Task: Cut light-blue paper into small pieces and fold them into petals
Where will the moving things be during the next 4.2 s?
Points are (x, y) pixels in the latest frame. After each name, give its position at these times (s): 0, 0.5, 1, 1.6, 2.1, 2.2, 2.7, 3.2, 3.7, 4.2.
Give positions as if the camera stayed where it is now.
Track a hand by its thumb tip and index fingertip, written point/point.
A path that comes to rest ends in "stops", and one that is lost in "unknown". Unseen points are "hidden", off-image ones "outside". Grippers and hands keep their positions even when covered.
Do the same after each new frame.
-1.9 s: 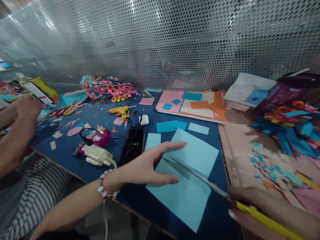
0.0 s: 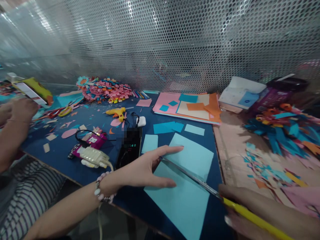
large scissors with red and yellow handles: hidden (213, 189) (216, 171) stops
small light-blue paper piece: (190, 157) (182, 153) (190, 165) (190, 163) (177, 162) (178, 163) (176, 162) (179, 165) stops
larger light-blue paper sheet: (179, 201) (175, 193) (175, 197) stops
left hand: (176, 189)/(183, 148) (175, 178)/(177, 144) (178, 182)/(183, 165) (180, 179)/(182, 144) (180, 174)/(183, 160) (181, 172)/(182, 160) (178, 161)/(180, 153) (175, 162)/(178, 155) stops

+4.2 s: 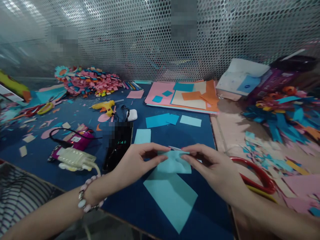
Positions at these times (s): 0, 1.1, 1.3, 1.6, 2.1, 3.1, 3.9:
small light-blue paper piece: (174, 162) (171, 169) (172, 170) (171, 170) (172, 167) (172, 167) (172, 170)
left hand: (169, 157)/(171, 151) (165, 159)/(172, 156) (161, 160)/(169, 162) (157, 161)/(170, 156) (161, 158)/(177, 141) (165, 163)/(178, 139) (162, 168)/(176, 154)
right hand: (184, 156)/(181, 153) (185, 165)/(178, 164) (184, 161)/(176, 163) (181, 162)/(175, 163) (175, 182)/(171, 180) (163, 193)/(157, 176) (167, 198)/(160, 185)

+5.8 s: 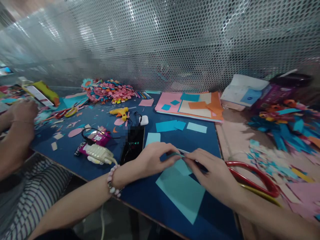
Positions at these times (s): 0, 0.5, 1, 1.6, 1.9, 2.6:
small light-blue paper piece: (182, 166) (180, 176) (179, 175) (177, 162) (177, 162) (184, 159)
left hand: (178, 156)/(178, 155) (178, 163)/(175, 168) (177, 161)/(172, 169) (173, 149)/(167, 159) (173, 146)/(166, 157) (179, 161)/(173, 143)
right hand: (187, 159)/(183, 160) (183, 165)/(185, 171) (182, 164)/(182, 170) (181, 167)/(179, 151) (178, 173)/(177, 152) (194, 147)/(195, 161)

